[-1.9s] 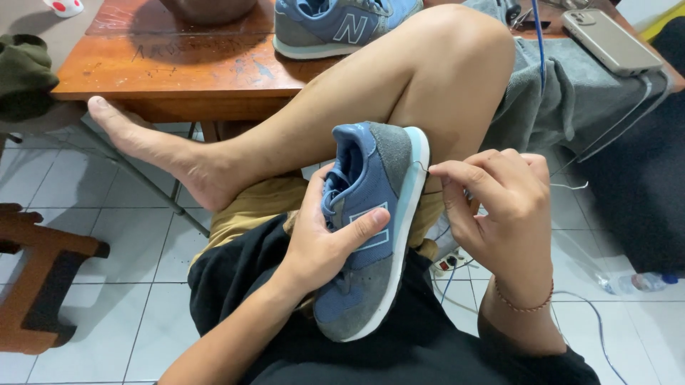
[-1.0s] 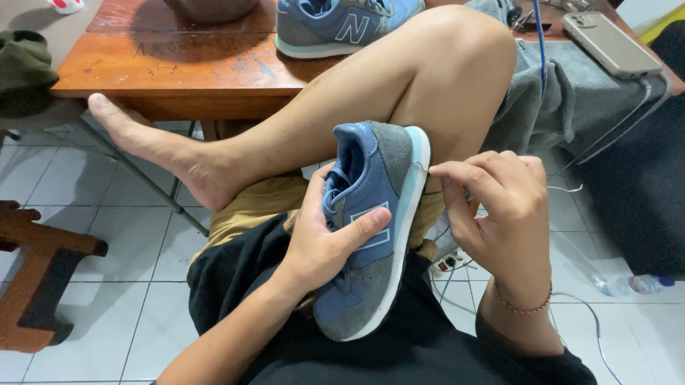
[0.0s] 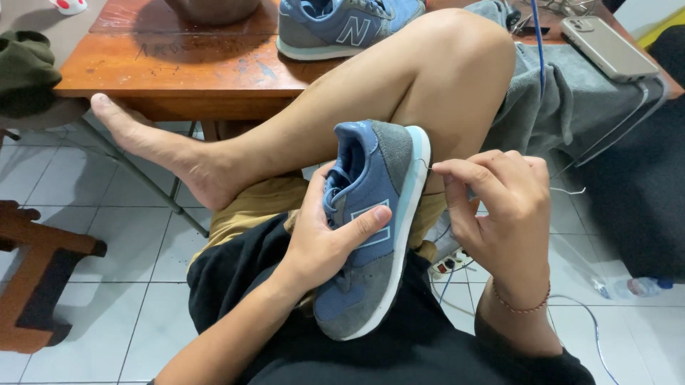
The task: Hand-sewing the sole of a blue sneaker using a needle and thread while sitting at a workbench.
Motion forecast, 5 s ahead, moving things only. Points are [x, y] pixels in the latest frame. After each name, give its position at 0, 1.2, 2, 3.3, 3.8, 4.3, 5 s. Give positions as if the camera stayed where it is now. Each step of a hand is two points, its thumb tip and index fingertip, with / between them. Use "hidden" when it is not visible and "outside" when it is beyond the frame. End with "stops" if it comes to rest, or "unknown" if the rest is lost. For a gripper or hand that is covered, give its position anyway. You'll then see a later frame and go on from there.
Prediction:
needle with white thread: [428, 167] [423, 169] [424, 169] [427, 167] [425, 164] [425, 167] [426, 188]
right hand: [450, 170]/[436, 171] [445, 173]/[431, 174] [449, 170]/[433, 174] [453, 168]/[435, 173] [448, 168]/[434, 169] [450, 170]/[434, 173] [447, 187]/[436, 192]

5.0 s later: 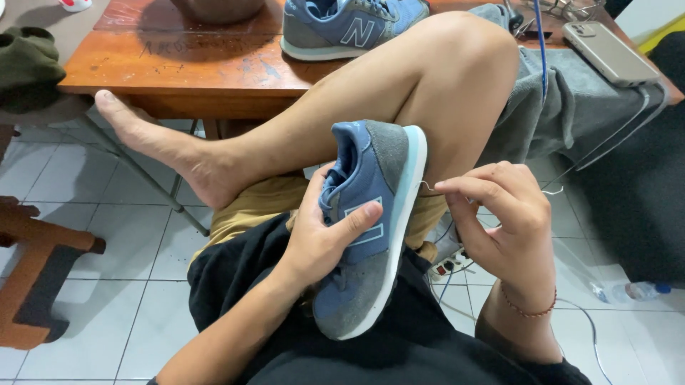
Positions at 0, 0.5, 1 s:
blue and grey sneaker: [369, 228] [360, 218] [341, 226]
needle with white thread: [430, 187] [408, 236] [382, 291]
left hand: [374, 206]/[355, 167] [323, 182]/[336, 164] [335, 238]/[306, 166]
right hand: [451, 186]/[440, 191] [370, 292]/[377, 235] [379, 339]/[378, 276]

